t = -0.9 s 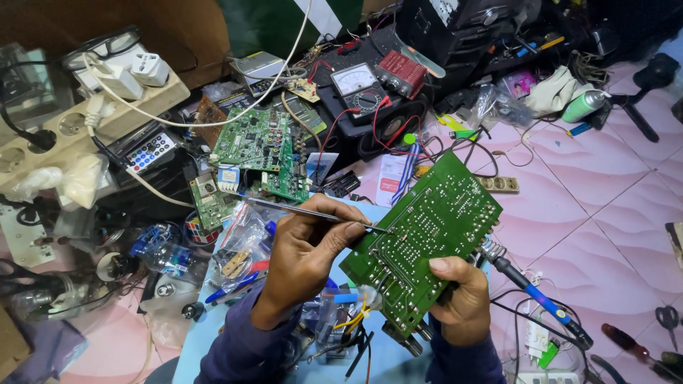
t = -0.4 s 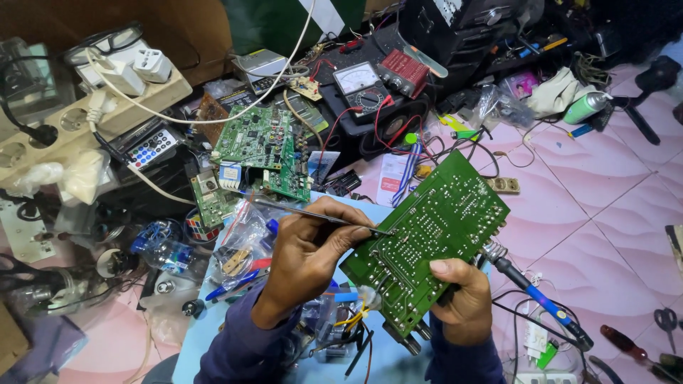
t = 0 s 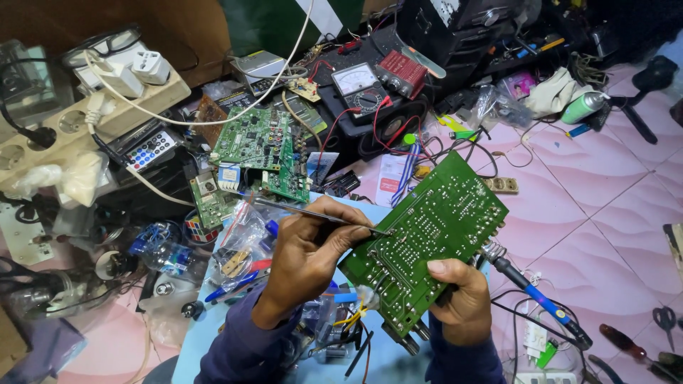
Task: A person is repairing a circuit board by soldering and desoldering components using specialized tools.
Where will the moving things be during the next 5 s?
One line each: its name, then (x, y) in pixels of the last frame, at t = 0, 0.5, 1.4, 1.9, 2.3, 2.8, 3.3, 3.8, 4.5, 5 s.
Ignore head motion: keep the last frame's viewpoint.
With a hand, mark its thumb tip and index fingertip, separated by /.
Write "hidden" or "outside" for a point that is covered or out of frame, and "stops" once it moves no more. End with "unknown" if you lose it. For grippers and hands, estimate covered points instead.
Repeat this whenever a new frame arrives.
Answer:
green circuit board with knobs and wires: (425, 240) (425, 235) (425, 210) (431, 228) (429, 228) (426, 230) (425, 227) (420, 220) (423, 218) (418, 225)
metal tweezers: (319, 217) (320, 213) (321, 198) (313, 212) (318, 214) (315, 215) (319, 209) (319, 200) stops
left hand: (366, 227)/(363, 225) (363, 221)/(363, 221) (365, 200)/(365, 200) (360, 217)/(361, 217) (362, 218)/(360, 218) (361, 219)/(361, 219) (361, 213)/(361, 212) (359, 205)/(361, 206) (362, 207)/(363, 208) (357, 209)/(359, 211)
right hand: (435, 265)/(416, 259) (435, 260)/(416, 246) (428, 248)/(420, 225) (439, 266)/(425, 243) (434, 264)/(419, 249) (429, 266)/(417, 250) (429, 264)/(419, 240) (424, 252)/(415, 234) (425, 254)/(417, 235) (426, 252)/(415, 241)

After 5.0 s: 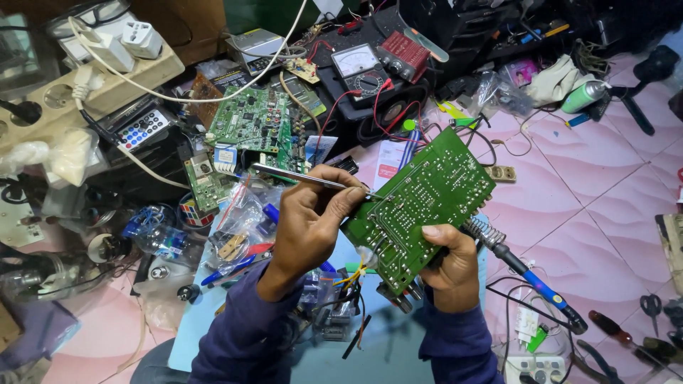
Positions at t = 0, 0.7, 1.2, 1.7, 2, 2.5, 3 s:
green circuit board with knobs and wires: (418, 208) (421, 209) (415, 207) (376, 207) (379, 210) (387, 215) (401, 219)
metal tweezers: (316, 180) (324, 188) (287, 177) (286, 168) (291, 166) (293, 165) (311, 173)
left hand: (359, 188)/(361, 190) (368, 194)/(370, 195) (339, 184)/(341, 183) (330, 182)/(332, 182) (327, 188)/(332, 186) (326, 189)/(328, 191) (352, 199)/(341, 184)
right hand: (426, 235)/(415, 224) (430, 237)/(421, 228) (427, 246)/(418, 223) (393, 208)/(381, 207) (391, 213)/(380, 209) (405, 222)/(399, 225) (423, 222)/(415, 231)

